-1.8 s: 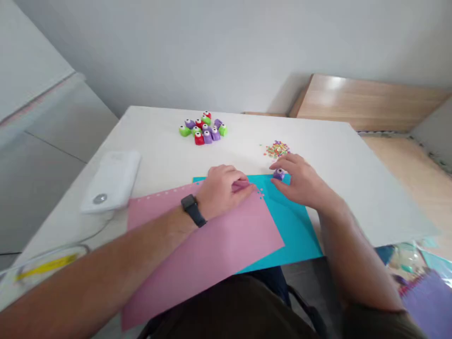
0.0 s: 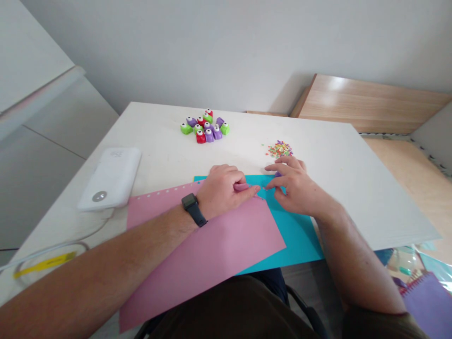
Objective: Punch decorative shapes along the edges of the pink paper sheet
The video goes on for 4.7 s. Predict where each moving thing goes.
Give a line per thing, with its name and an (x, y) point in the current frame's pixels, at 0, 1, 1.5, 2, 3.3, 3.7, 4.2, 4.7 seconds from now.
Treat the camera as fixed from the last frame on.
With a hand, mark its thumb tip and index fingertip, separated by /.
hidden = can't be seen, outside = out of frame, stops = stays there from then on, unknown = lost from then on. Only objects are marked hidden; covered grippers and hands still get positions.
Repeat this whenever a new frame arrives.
purple craft punch: (278, 174) (278, 174) (278, 174) (278, 174) (278, 174) (282, 173) (305, 162) (305, 163)
left hand: (257, 188)/(238, 193) (258, 189)/(239, 193) (257, 189)/(237, 193) (257, 189)/(237, 193) (254, 183)/(248, 169) (243, 176)/(245, 170) stops
right hand: (277, 189)/(266, 192) (276, 185)/(265, 183) (277, 178)/(268, 176) (276, 176)/(268, 173) (279, 166)/(279, 160) (278, 174)/(279, 170) (299, 162)/(300, 162) (299, 160)/(304, 157)

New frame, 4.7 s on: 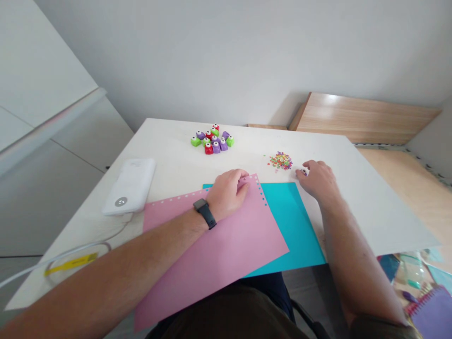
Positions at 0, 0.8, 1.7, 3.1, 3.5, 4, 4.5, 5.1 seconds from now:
left hand: (247, 184)/(249, 179) (248, 185)/(248, 184) (228, 177)/(223, 179) (221, 174)/(220, 180) stops
right hand: (298, 169)/(303, 166) (288, 165)/(289, 156) (298, 171)/(297, 164) (234, 143)/(237, 137) (233, 143)/(235, 140) (235, 146)/(237, 144) (227, 144)/(229, 141) (229, 137)/(231, 135)

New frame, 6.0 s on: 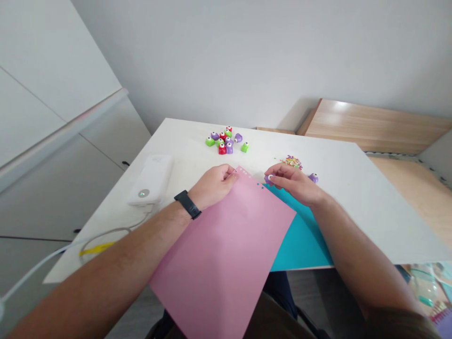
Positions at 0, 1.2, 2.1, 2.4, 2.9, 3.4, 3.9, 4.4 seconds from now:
purple craft punch: (269, 179) (268, 184) (270, 184) (269, 187) stops
right hand: (269, 178)/(267, 176) (268, 190)/(264, 179) (270, 188)/(265, 180) (268, 191)/(262, 182) (265, 195)/(260, 183) (265, 196)/(264, 185) (268, 195)/(273, 187) (268, 194)/(278, 186)

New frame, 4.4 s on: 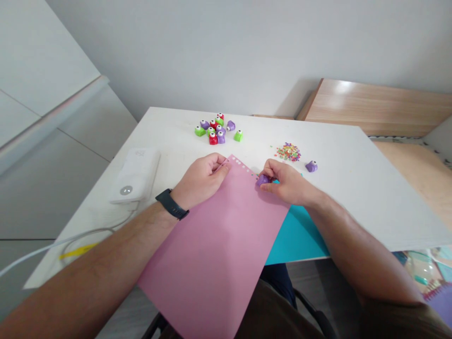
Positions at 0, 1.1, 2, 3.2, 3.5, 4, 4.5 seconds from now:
left hand: (234, 163)/(230, 170) (266, 192)/(259, 179) (261, 192)/(256, 170) (247, 172)/(246, 175) (247, 171)/(245, 174) (245, 169)/(244, 173) (245, 168)/(243, 171)
right hand: (263, 186)/(273, 177) (263, 186)/(270, 179) (262, 184)/(273, 180) (265, 186)/(270, 182) (264, 185)/(267, 179) (264, 183)/(263, 174) (263, 181)/(260, 170)

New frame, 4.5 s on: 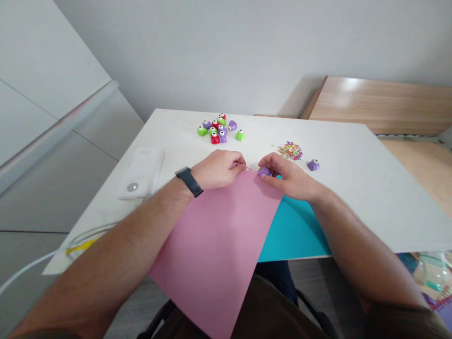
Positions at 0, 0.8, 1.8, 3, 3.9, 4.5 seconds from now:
pink paper sheet: (218, 236) (217, 239) (218, 244) stops
purple craft punch: (264, 172) (266, 167) (273, 164) (269, 168) (265, 171) (270, 162)
left hand: (245, 166)/(244, 169) (248, 175)/(246, 177) (247, 188)/(249, 192) (245, 194)/(246, 199) (241, 194)/(246, 196) (243, 182)/(244, 182)
right hand: (262, 179)/(260, 169) (264, 163)/(265, 160) (273, 148)/(275, 171) (267, 160)/(270, 167) (265, 174)/(263, 169) (270, 158)/(270, 163)

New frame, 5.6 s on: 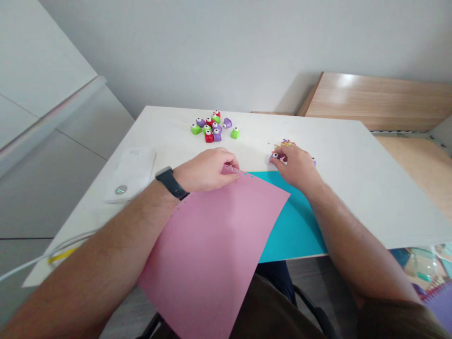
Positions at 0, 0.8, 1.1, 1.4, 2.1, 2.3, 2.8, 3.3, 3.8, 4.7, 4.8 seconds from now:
pink paper sheet: (213, 244) (213, 241) (213, 243) (227, 245) (235, 243) (238, 246) (243, 249) stops
purple craft punch: (274, 158) (261, 167) (261, 166) (261, 166) (260, 164) (259, 164) (260, 162) (261, 159) stops
left hand: (239, 175)/(237, 173) (234, 165)/(232, 164) (234, 164)/(231, 163) (233, 167)/(229, 166) (234, 166)/(230, 166) (236, 169)/(232, 168) (237, 168)/(231, 167) (236, 171)/(232, 170) stops
right hand: (273, 159)/(273, 157) (263, 168)/(257, 164) (264, 168)/(256, 162) (264, 168)/(256, 162) (264, 167)/(256, 161) (263, 165)/(256, 159) (264, 164)/(255, 157) (264, 160)/(259, 153) (270, 155)/(263, 156) stops

